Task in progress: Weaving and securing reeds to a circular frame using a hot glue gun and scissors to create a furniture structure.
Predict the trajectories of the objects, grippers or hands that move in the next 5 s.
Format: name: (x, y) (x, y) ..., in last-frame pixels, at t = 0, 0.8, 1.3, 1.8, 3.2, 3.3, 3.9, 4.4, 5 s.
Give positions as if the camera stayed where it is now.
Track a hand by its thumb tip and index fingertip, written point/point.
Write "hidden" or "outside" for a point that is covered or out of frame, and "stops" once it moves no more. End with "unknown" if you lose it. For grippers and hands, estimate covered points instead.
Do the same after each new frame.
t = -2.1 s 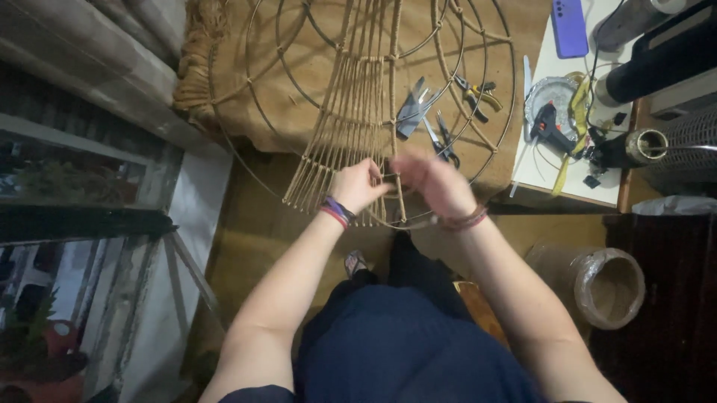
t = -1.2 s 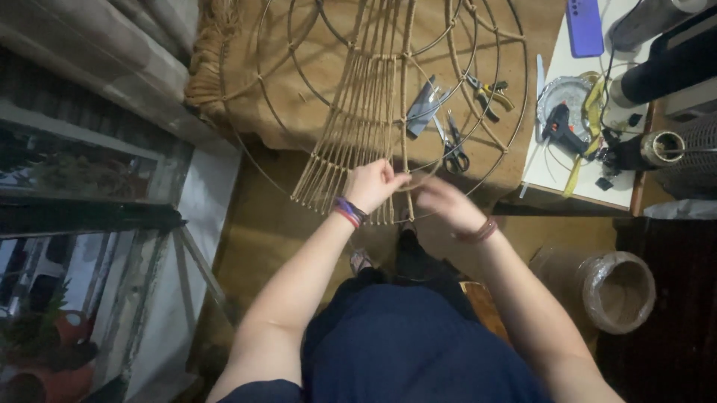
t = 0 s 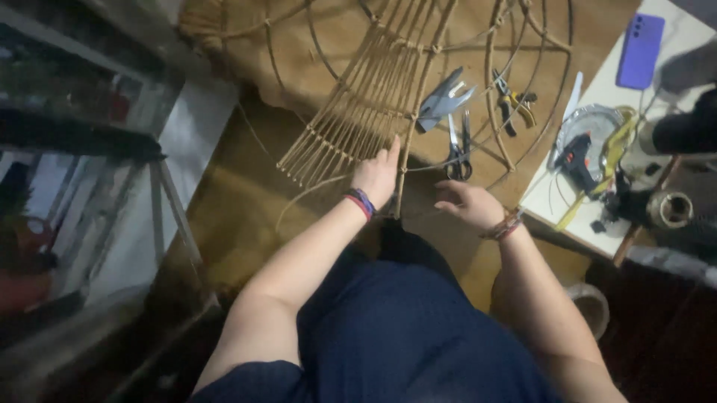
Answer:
long tan weaving cord: (342, 178) (410, 136) (423, 85) (425, 71) (386, 255) (397, 223) (390, 230) (416, 208) (395, 220)
left hand: (395, 168)/(401, 141) (405, 169)/(402, 139) (424, 114)/(416, 74) (413, 96)/(414, 89) (394, 180)/(397, 179) (404, 181)/(415, 190) (396, 181)/(405, 192) (403, 191)/(401, 194) (397, 180)/(406, 200)
right hand: (438, 206)/(438, 185) (406, 122)/(395, 115) (399, 82)/(400, 77) (419, 61)/(427, 65) (432, 224)/(431, 227) (413, 244)/(414, 244) (397, 248)/(401, 248) (446, 201)/(436, 210) (403, 227)/(400, 235)

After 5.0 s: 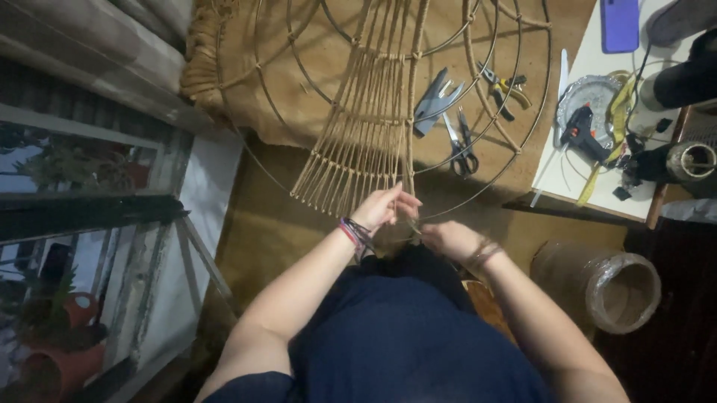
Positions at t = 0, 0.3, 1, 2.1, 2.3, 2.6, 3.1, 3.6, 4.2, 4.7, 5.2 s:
long tan weaving cord: (411, 224) (415, 250) (403, 243) (414, 227) (400, 225) (412, 232) (409, 230) (405, 214) (388, 228) (389, 231) (398, 196)
left hand: (404, 184)/(417, 202) (404, 206)/(395, 201) (402, 194)/(407, 201) (403, 194)/(408, 203) (406, 209)/(393, 202) (402, 191)/(411, 198) (399, 189)/(407, 196) (401, 195)/(408, 198) (394, 185)/(401, 197) (399, 183)/(404, 197) (395, 209)/(379, 203)
right hand: (419, 229)/(419, 238) (471, 135)/(456, 153) (437, 221)/(436, 226) (423, 242)/(427, 243) (428, 184)/(410, 186) (422, 243)/(424, 250) (411, 240)/(413, 246) (423, 215)/(420, 215) (386, 183)/(383, 161) (454, 185)/(426, 189) (455, 143)/(427, 146)

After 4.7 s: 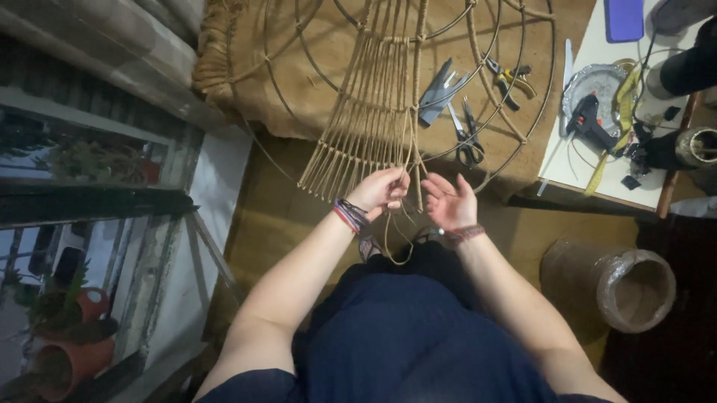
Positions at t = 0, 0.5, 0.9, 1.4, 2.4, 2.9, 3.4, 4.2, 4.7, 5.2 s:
long tan weaving cord: (394, 218) (403, 184) (401, 229) (415, 237) (397, 184) (416, 170) (397, 183) (400, 189) (400, 178) (405, 169)
left hand: (404, 170)/(409, 184) (400, 198)/(384, 193) (403, 181)/(409, 194) (407, 202)/(395, 193) (378, 130)/(390, 134) (413, 174)/(423, 176) (396, 197)/(392, 185) (393, 224)/(399, 188) (407, 201)/(400, 183) (406, 196)/(401, 178)
right hand: (458, 175)/(431, 178) (459, 129)/(432, 132) (428, 236)/(429, 242) (495, 140)/(476, 138) (418, 107)/(424, 97) (419, 113)/(436, 105) (402, 110)/(428, 116) (403, 112)/(430, 110) (427, 111)/(425, 102) (394, 148)/(397, 145)

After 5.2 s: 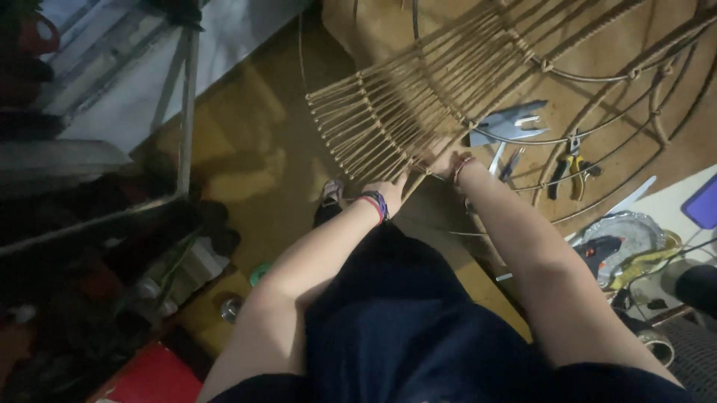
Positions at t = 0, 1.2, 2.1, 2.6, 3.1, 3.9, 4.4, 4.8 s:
long tan weaving cord: (417, 168) (404, 201) (374, 250) (362, 244) (362, 218) (386, 221) (390, 231) (377, 232)
left hand: (397, 192)/(407, 172) (392, 217)/(378, 229) (366, 231)/(365, 235) (375, 217)/(375, 228) (375, 243)/(367, 227) (379, 229)/(365, 231) (372, 224)/(382, 237) (375, 228)/(367, 226)
right hand: (425, 141)/(430, 140) (433, 176)/(433, 184) (444, 260)/(426, 265) (369, 264)/(372, 266) (436, 237)/(424, 243) (367, 249)/(371, 234) (380, 263)/(377, 262) (406, 232)/(397, 219)

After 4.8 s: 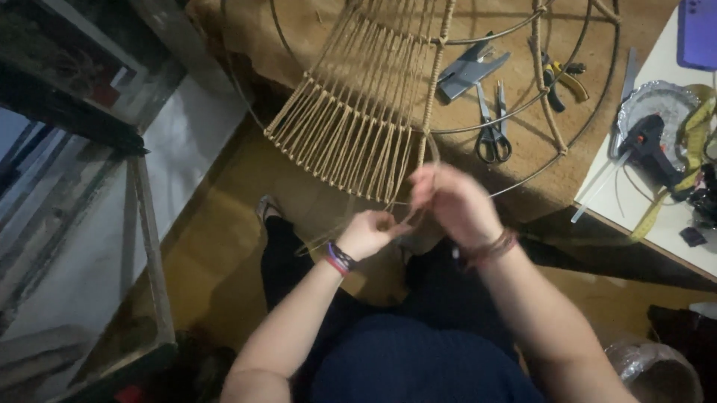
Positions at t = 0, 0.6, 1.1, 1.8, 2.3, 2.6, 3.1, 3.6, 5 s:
long tan weaving cord: (409, 218) (411, 244) (407, 236) (408, 244) (410, 248) (414, 215) (416, 215) (412, 243) (443, 186)
left hand: (404, 227)/(393, 233) (403, 217)/(407, 233) (404, 215)/(420, 241) (406, 214)/(409, 240) (399, 214)/(419, 234) (410, 217)/(401, 238) (406, 216)/(408, 240) (400, 222)/(416, 231) (402, 210)/(408, 233)
right hand: (443, 181)/(424, 173) (411, 225)/(401, 211) (419, 263)/(423, 265) (425, 243)/(417, 243) (415, 261)/(417, 264) (443, 136)/(435, 144) (416, 248)/(412, 246) (421, 265)/(421, 266) (426, 236)/(414, 219)

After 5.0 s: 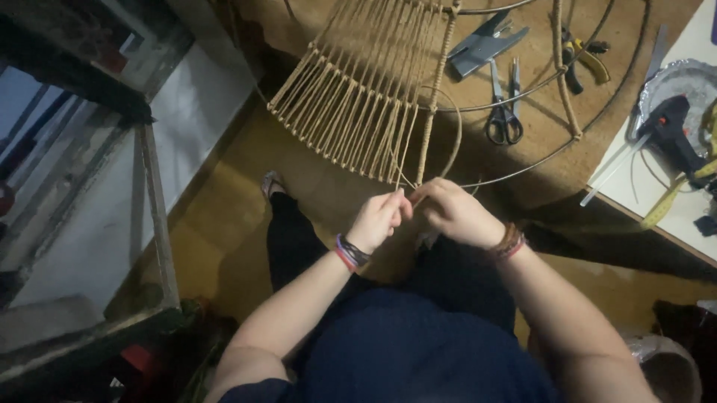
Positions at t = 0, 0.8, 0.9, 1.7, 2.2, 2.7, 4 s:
long tan weaving cord: (446, 166) (434, 200) (433, 200) (420, 225) (412, 222) (400, 224) (403, 240)
left hand: (403, 189)/(408, 212) (412, 205)/(399, 216) (404, 209)/(390, 210) (393, 195)/(402, 200) (400, 189)/(409, 200) (399, 189)/(413, 195) (387, 198)/(409, 203)
right hand: (426, 217)/(415, 198) (452, 195)/(433, 173) (482, 156)/(461, 146) (443, 235)/(435, 241) (444, 256)/(439, 245) (405, 231)/(403, 228) (406, 258)/(403, 267)

